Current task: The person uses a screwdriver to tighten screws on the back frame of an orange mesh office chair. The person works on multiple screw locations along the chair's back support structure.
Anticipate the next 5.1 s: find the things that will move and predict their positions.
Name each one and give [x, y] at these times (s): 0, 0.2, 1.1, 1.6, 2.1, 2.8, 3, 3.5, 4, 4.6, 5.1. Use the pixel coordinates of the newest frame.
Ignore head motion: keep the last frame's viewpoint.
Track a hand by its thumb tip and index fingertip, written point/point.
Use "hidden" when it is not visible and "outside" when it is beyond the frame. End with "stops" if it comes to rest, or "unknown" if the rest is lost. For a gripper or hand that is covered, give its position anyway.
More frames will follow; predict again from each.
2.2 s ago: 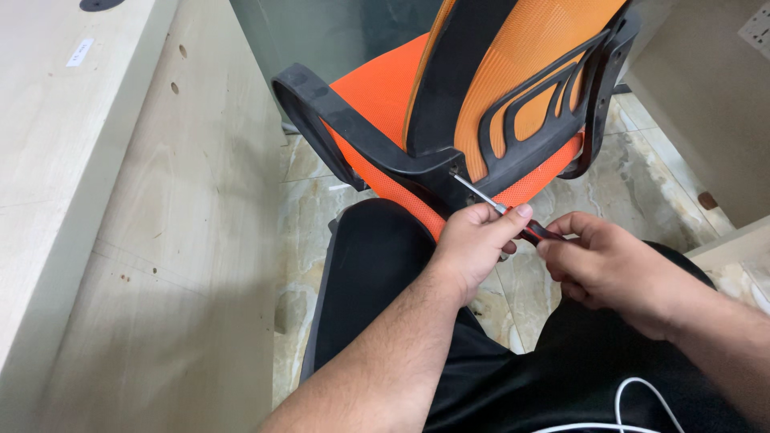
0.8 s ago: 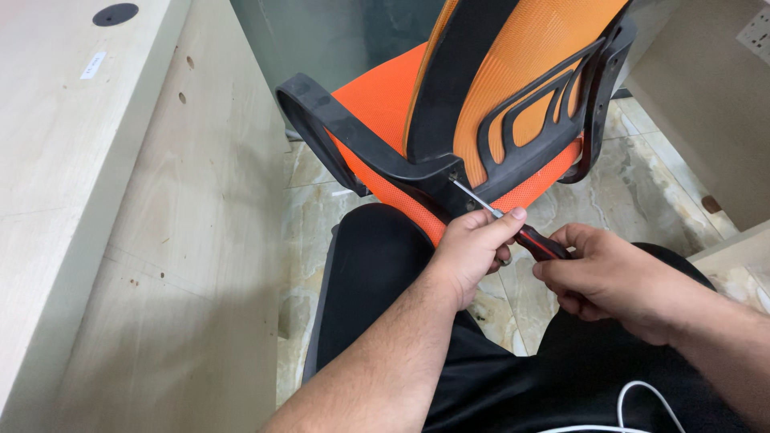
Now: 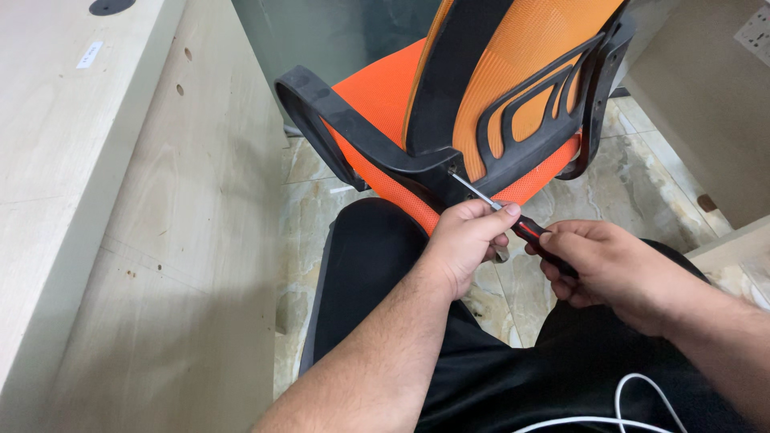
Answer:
left hand: [518, 205]/[515, 218] [518, 202]/[513, 225] [521, 205]/[512, 232] [521, 203]/[511, 228] [525, 205]/[518, 224] [517, 202]/[508, 225] [516, 210]/[514, 223] [516, 205]/[515, 218] [504, 193]/[504, 216] [522, 207]/[516, 228] [519, 209]/[516, 228]
right hand: [541, 242]/[539, 258] [534, 256]/[535, 251] [538, 263]/[539, 258] [549, 239]/[549, 259] [550, 239]/[548, 252] [540, 256]/[540, 243] [552, 235]/[548, 248] [557, 232]/[543, 252] [550, 235]/[540, 259] [533, 266]/[542, 247] [545, 241]/[544, 255]

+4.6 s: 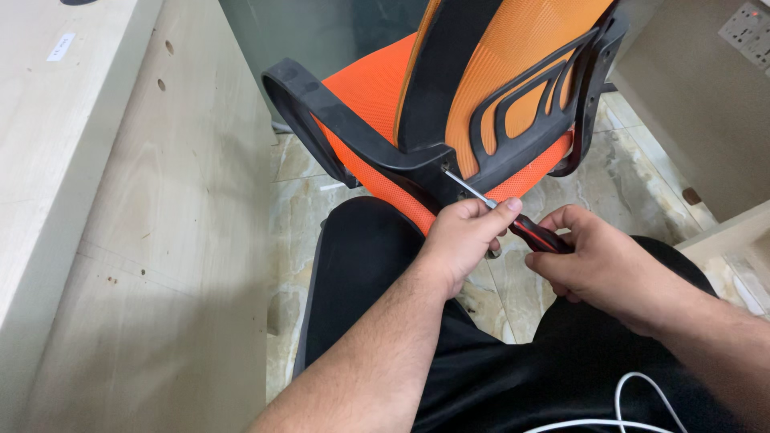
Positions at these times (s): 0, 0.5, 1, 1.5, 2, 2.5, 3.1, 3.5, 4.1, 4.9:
right hand: [528, 261]/[537, 241] [541, 236]/[540, 250] [555, 235]/[537, 256] [553, 228]/[539, 245] [536, 251]/[536, 240] [535, 258]/[535, 239] [537, 242]/[541, 235] [536, 245]/[550, 237] [532, 234]/[527, 254] [530, 240]/[535, 247]

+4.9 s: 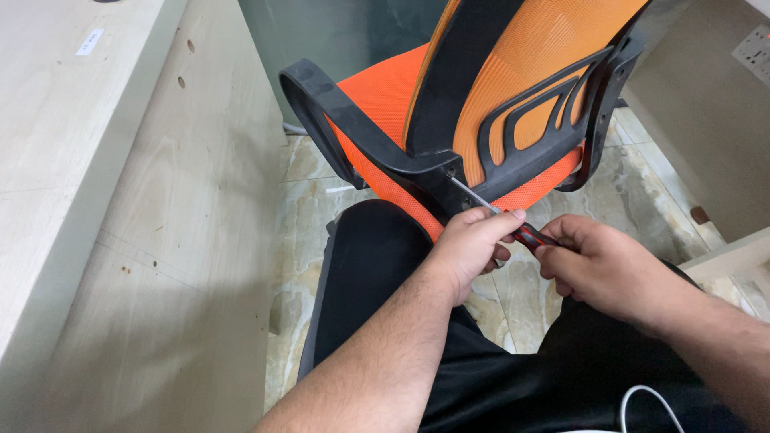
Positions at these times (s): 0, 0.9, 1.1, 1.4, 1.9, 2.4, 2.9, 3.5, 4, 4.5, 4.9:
left hand: [519, 213]/[515, 228] [457, 194]/[427, 195] [453, 187]/[432, 192] [466, 194]/[437, 194] [505, 215]/[510, 222] [521, 217]/[519, 231] [523, 215]/[518, 230] [523, 209]/[516, 232] [516, 210]/[520, 221] stops
right hand: [538, 252]/[543, 260] [536, 244]/[531, 252] [537, 247]/[531, 253] [538, 249]/[545, 245] [552, 233]/[542, 262] [539, 243]/[539, 265] [534, 248]/[532, 263] [538, 262]/[545, 258] [545, 236]/[534, 255] stops

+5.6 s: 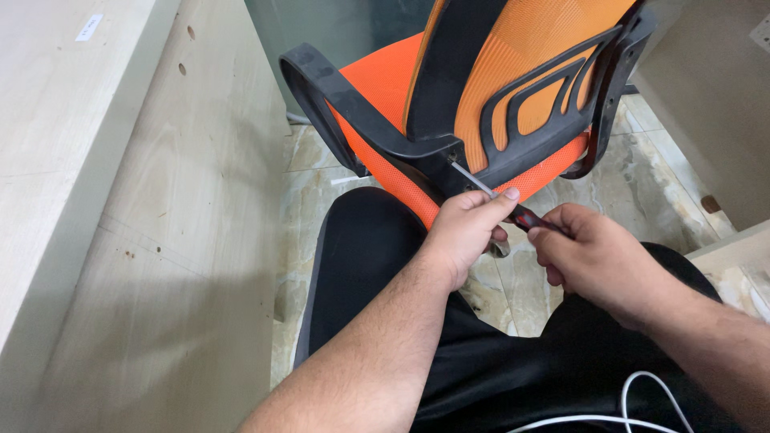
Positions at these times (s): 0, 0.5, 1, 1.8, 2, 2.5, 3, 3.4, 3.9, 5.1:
left hand: [514, 191]/[513, 214] [513, 200]/[513, 215] [511, 194]/[515, 211] [527, 197]/[515, 220] [522, 193]/[515, 218] [522, 202]/[518, 208] [518, 194]/[511, 215] [520, 198]/[513, 215] [462, 170]/[419, 190] [456, 165]/[432, 167]
right hand: [527, 228]/[534, 249] [548, 225]/[533, 240] [534, 226]/[521, 250] [529, 224]/[520, 243] [529, 234]/[528, 238] [539, 217]/[527, 223] [537, 220]/[521, 225] [539, 227]/[530, 226] [543, 216]/[532, 223] [542, 220]/[535, 227]

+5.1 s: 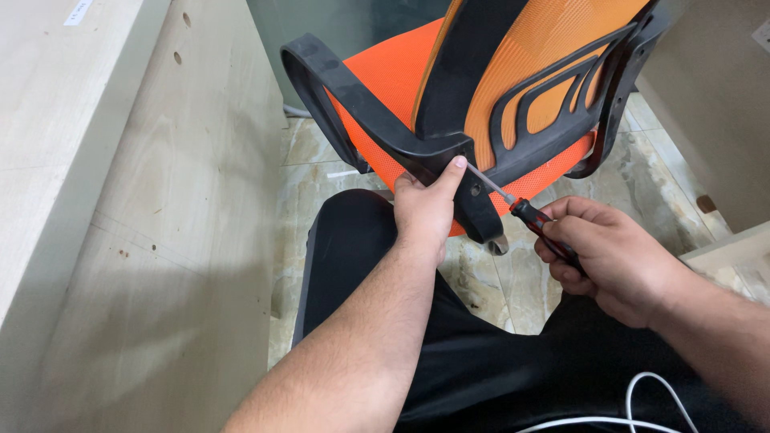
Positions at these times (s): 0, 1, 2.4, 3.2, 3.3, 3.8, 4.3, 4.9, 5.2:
red and black screwdriver: [525, 212] [527, 199] [526, 209] [523, 210] [523, 210] [525, 212] [535, 200] [532, 207] [531, 208]
left hand: [458, 161]/[433, 163] [463, 158]/[434, 168] [466, 159]/[433, 167] [464, 159]/[435, 165] [466, 161]/[436, 169] [464, 157]/[439, 166] [466, 157]/[436, 168] [490, 178]/[507, 180] [499, 174]/[503, 194]
right hand: [547, 218]/[539, 225] [537, 221]/[538, 211] [530, 229]/[524, 221] [523, 220]/[540, 236] [526, 220]/[538, 234] [529, 238]/[536, 237] [543, 229]/[555, 219] [544, 214]/[541, 237] [542, 217]/[532, 238]

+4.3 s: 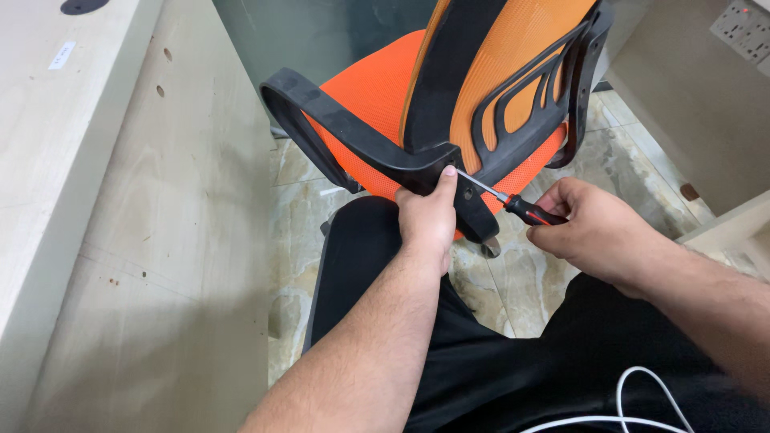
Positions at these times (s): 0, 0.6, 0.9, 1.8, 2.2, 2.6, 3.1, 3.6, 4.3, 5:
red and black screwdriver: [519, 206] [515, 213] [515, 214] [515, 211] [515, 210] [516, 214] [513, 215] [513, 215] [510, 225] [510, 221]
left hand: [450, 169]/[423, 181] [475, 187]/[491, 189] [483, 183]/[488, 203] [496, 190]/[496, 204] [490, 186]/[498, 194] [497, 192]/[502, 204] [493, 191]/[504, 202] [493, 189]/[503, 201] [490, 193]/[506, 204] [497, 197]/[500, 209]
right hand: [528, 234]/[539, 223] [528, 219]/[527, 242] [526, 222]/[519, 242] [522, 223]/[533, 233] [536, 213]/[524, 234] [523, 227]/[519, 224] [527, 238]/[530, 237] [529, 239]/[533, 240] [527, 250]/[526, 263] [521, 258]/[534, 256]

